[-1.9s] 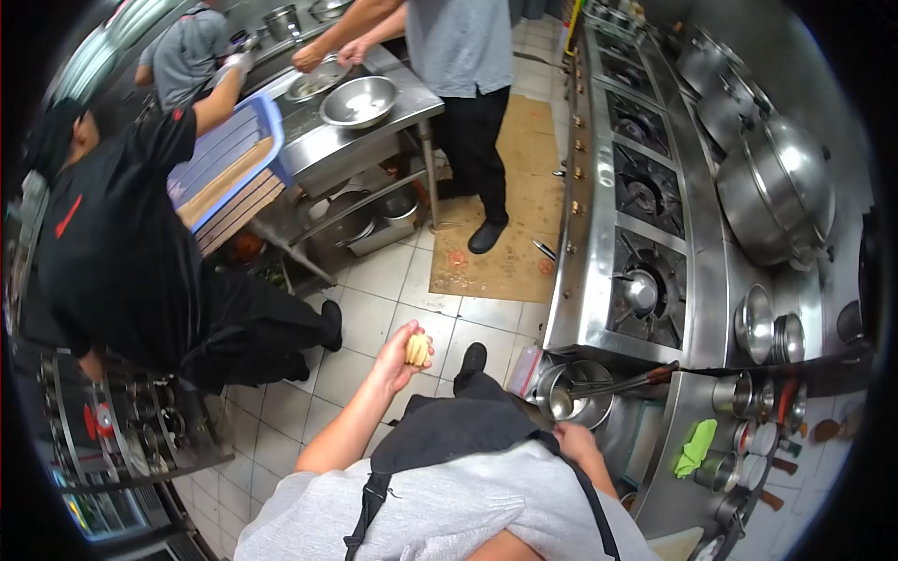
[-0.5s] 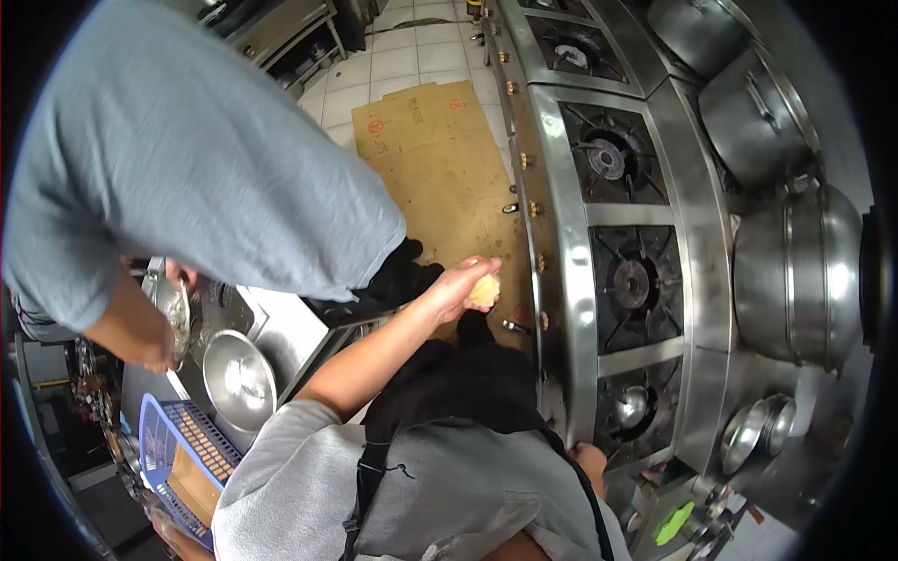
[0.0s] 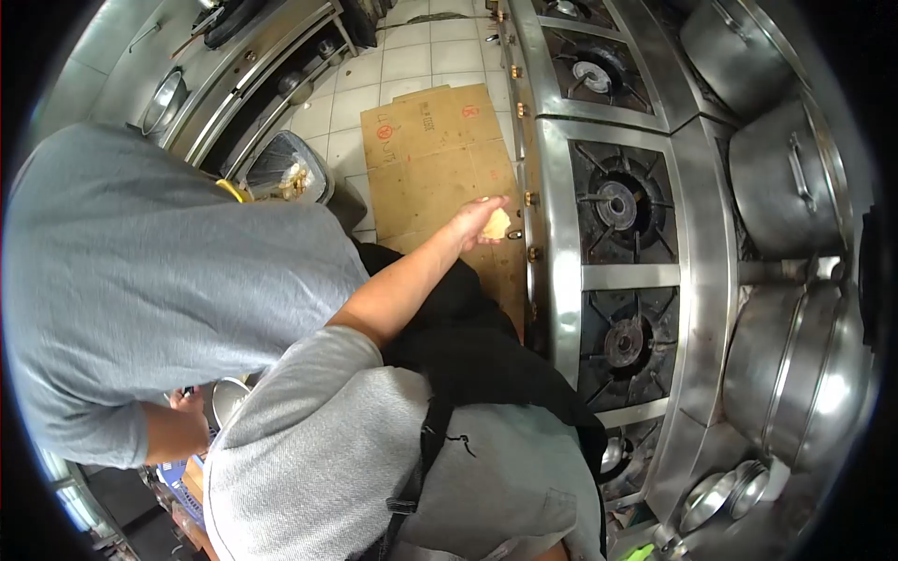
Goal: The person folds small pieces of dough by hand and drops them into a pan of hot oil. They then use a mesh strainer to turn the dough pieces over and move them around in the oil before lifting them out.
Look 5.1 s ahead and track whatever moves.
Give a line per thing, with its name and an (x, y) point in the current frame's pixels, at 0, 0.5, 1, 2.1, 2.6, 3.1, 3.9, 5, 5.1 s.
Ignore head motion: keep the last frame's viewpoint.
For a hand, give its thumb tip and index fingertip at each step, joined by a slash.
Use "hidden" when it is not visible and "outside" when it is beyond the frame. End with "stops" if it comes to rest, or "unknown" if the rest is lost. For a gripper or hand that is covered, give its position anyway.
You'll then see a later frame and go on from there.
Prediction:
stack of pale yellow dough slices: (495, 224) (445, 142) (393, 53) outside outside outside outside outside outside
left hand: (505, 195)/(504, 206) (450, 118)/(450, 129) (396, 37)/(398, 47) outside outside outside outside outside outside
right hand: (573, 415)/(576, 419) (567, 291)/(568, 298) (551, 101)/(556, 109) outside/(497, 3) outside/(479, 1) (483, 20)/(486, 29) (504, 45)/(509, 52) (502, 33)/(504, 49) (492, 29)/(496, 43)

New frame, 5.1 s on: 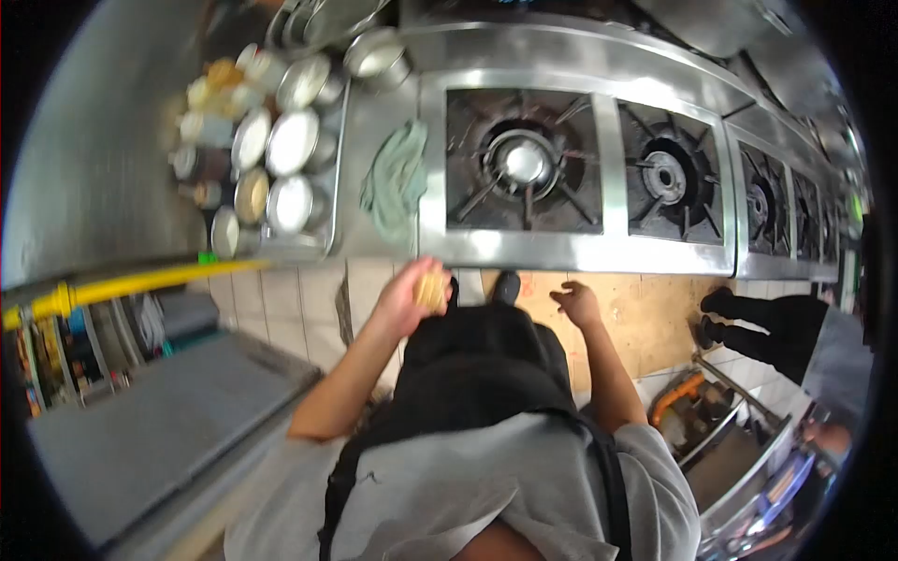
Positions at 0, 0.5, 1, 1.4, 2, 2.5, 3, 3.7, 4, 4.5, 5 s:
stack of pale yellow dough slices: (429, 289) (438, 247) (442, 221) (433, 219) (421, 256) (446, 264) (444, 238) (389, 227) (391, 209) (441, 192) (473, 206)
pale yellow dough slice: hidden hidden hidden (487, 206) outside stops
pale yellow dough slice: hidden hidden hidden hidden hidden hidden hidden (435, 194) (451, 116) outside outside
left hand: (423, 256)/(435, 265) (416, 214)/(450, 211) (415, 190)/(449, 190) (397, 190)/(432, 190) (385, 229)/(420, 224) (427, 219)/(466, 231) (429, 246)/(444, 200) (396, 198)/(410, 190) (389, 177)/(404, 170) (438, 181)/(442, 161) (465, 172)/(485, 163)
right hand: (552, 292)/(564, 284) (446, 262)/(441, 224) (455, 243)/(453, 223) (473, 215)/(473, 220) (416, 240)/(404, 201) (441, 249)/(446, 234) (451, 204)/(452, 205) (413, 178)/(407, 167) (449, 89)/(443, 87) (501, 43)/(504, 23) (489, 205)/(494, 183)

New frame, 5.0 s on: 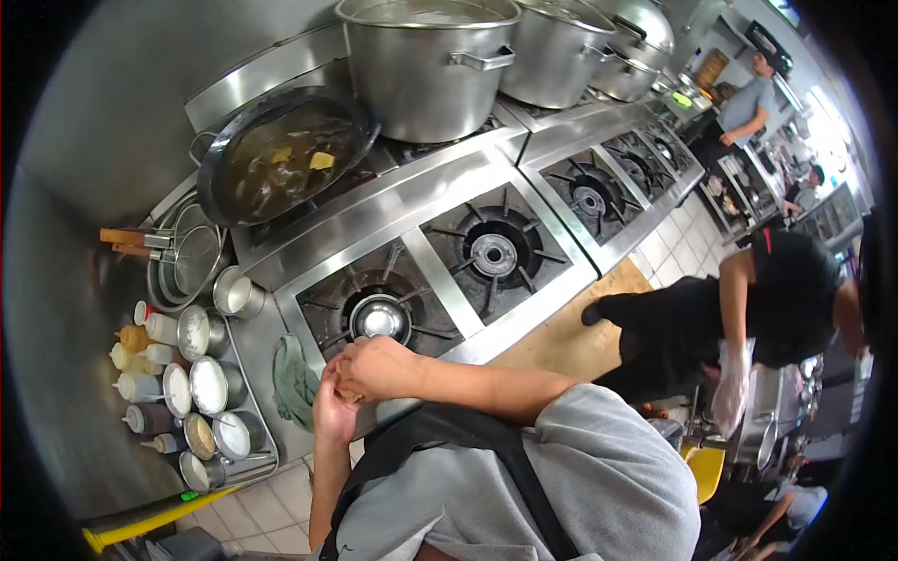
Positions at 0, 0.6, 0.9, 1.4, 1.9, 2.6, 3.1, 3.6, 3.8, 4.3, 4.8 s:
stack of pale yellow dough slices: (347, 388) (333, 382) (322, 391) (308, 393) (313, 387) (318, 401) (314, 391) (313, 385) (319, 388) (304, 388) (315, 386)
pale yellow dough slice: hidden (285, 286) (186, 261) (186, 261) (186, 261) hidden hidden hidden hidden hidden hidden
pale yellow dough slice: hidden hidden hidden hidden hidden (279, 365) (193, 224) (193, 224) (193, 224) hidden hidden
left hand: (329, 368)/(340, 352) (321, 372)/(323, 352) (300, 390)/(305, 366) (287, 386)/(298, 361) (310, 391)/(305, 359) (300, 381)/(310, 375) (287, 383)/(301, 365) (291, 375)/(312, 359) (291, 376)/(310, 359) (291, 376)/(290, 359) (308, 370)/(314, 358)
right hand: (355, 384)/(350, 366) (309, 261)/(306, 250) (248, 215)/(247, 199) (312, 396)/(304, 380) (314, 387)/(311, 372) (299, 336)/(287, 329) (299, 382)/(286, 362) (311, 390)/(314, 381) (297, 368)/(306, 365) (298, 352)/(296, 356) (294, 354)/(290, 345)

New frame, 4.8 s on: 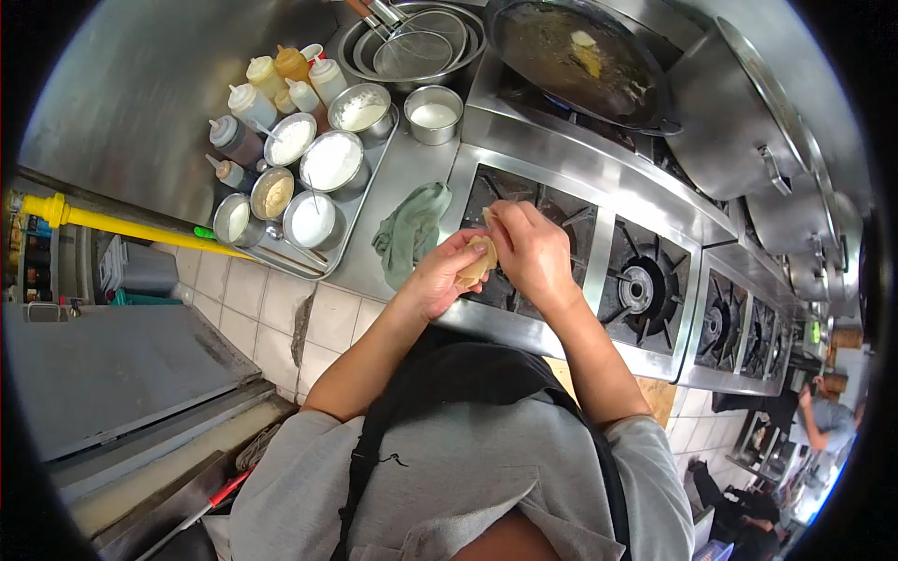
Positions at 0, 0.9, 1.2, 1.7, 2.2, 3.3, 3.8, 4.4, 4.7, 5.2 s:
stack of pale yellow dough slices: (476, 261) (461, 258) (455, 266) (459, 249) (462, 254) (456, 252) (460, 261) (463, 254) (463, 262) (457, 260)
pale yellow dough slice: (488, 220) (573, 61) (573, 61) (573, 61) hidden hidden hidden hidden hidden hidden
pale yellow dough slice: hidden (488, 245) (605, 80) (557, 77) (557, 77) hidden hidden hidden hidden hidden
pale yellow dough slice: hidden hidden hidden hidden (497, 186) (533, 62) (533, 62) hidden hidden hidden
pale yellow dough slice: hidden hidden hidden hidden hidden hidden (474, 227) (611, 96) stops
pale yellow dough slice: hidden hidden hidden hidden hidden hidden hidden hidden (476, 218) (563, 67)
left hand: (480, 241)/(487, 235) (469, 238)/(471, 234) (459, 240)/(466, 234) (441, 230)/(463, 216) (454, 235)/(467, 225) (445, 240)/(460, 216) (461, 237)/(467, 224) (464, 240)/(472, 229) (462, 239)/(469, 231) (440, 230)/(464, 225)
right hand: (496, 220)/(501, 209) (495, 230)/(496, 226) (626, 71)/(632, 67) (477, 258)/(472, 230) (517, 176)/(516, 172) (470, 245)/(477, 238) (491, 216)/(486, 222) (538, 153)/(538, 147) (488, 208)/(489, 207) (464, 225)/(466, 197)

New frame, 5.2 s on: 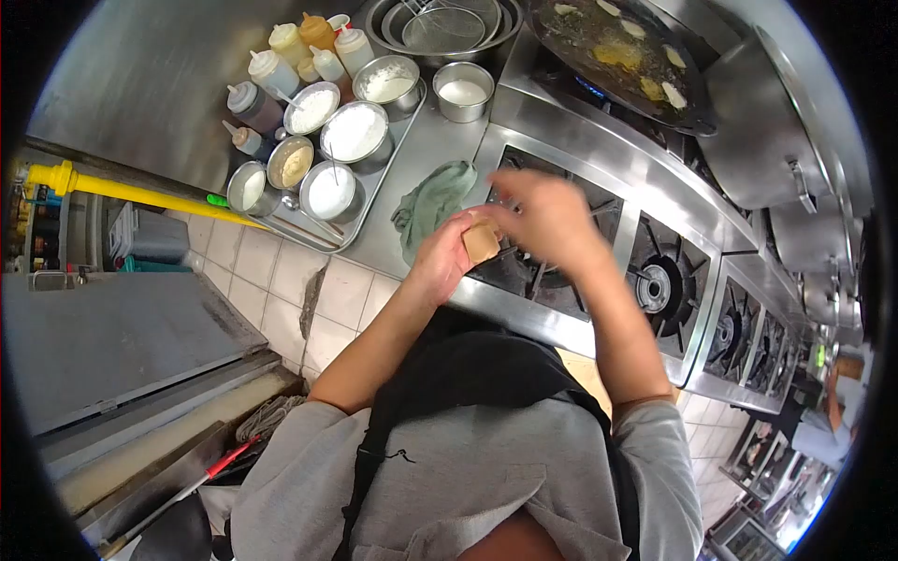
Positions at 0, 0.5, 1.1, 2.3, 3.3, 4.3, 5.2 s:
stack of pale yellow dough slices: (481, 243) (484, 229) (486, 222) (461, 247) (483, 249) (471, 261) (477, 260)
pale yellow dough slice: hidden hidden (497, 229) (608, 15) hidden hidden hidden
left hand: (466, 209)/(491, 206) (473, 218)/(489, 201) (482, 222)/(489, 198) (463, 229)/(468, 223) (483, 226)/(488, 237) (479, 229)/(481, 241) (480, 234)/(485, 244)
right hand: (493, 206)/(497, 177) (487, 230)/(495, 212) (504, 209)/(504, 209) (619, 38)/(627, 53) (495, 227)/(489, 227) (489, 245)/(488, 230) (494, 233)/(492, 229)

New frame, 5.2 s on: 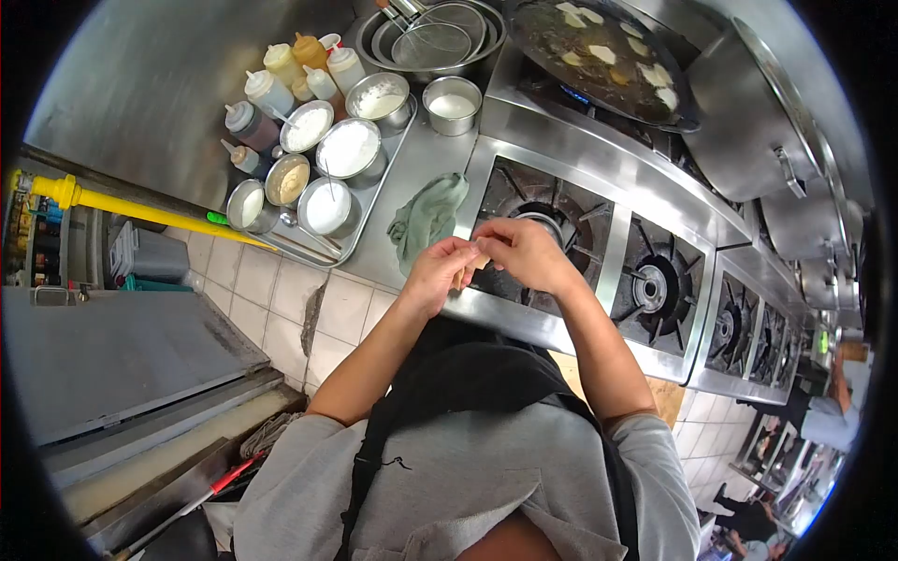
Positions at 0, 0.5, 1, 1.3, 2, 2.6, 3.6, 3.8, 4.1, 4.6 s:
stack of pale yellow dough slices: (470, 266) (471, 267) (476, 267) (467, 259) (478, 253) (491, 247) (476, 228) (476, 216) (493, 210) (480, 211)
pale yellow dough slice: (481, 259) (556, 50) (556, 50) hidden hidden hidden hidden hidden hidden hidden
pale yellow dough slice: hidden hidden (509, 176) (564, 46) hidden hidden hidden hidden hidden hidden
left hand: (473, 241)/(478, 251) (472, 244)/(479, 236) (474, 243)/(480, 236) (463, 247)/(467, 235) (471, 247)/(486, 225) (489, 247)/(494, 235) (468, 230)/(477, 221) (466, 222)/(471, 206) (489, 228)/(486, 201) (479, 220)/(480, 203)
right hand: (485, 239)/(483, 235) (526, 165)/(530, 146) (523, 181)/(523, 170) (576, 126)/(586, 113) (496, 247)/(494, 230) (500, 234)/(499, 231) (567, 94)/(569, 90) (488, 222)/(492, 225) (507, 209)/(488, 214) (514, 218)/(502, 219)

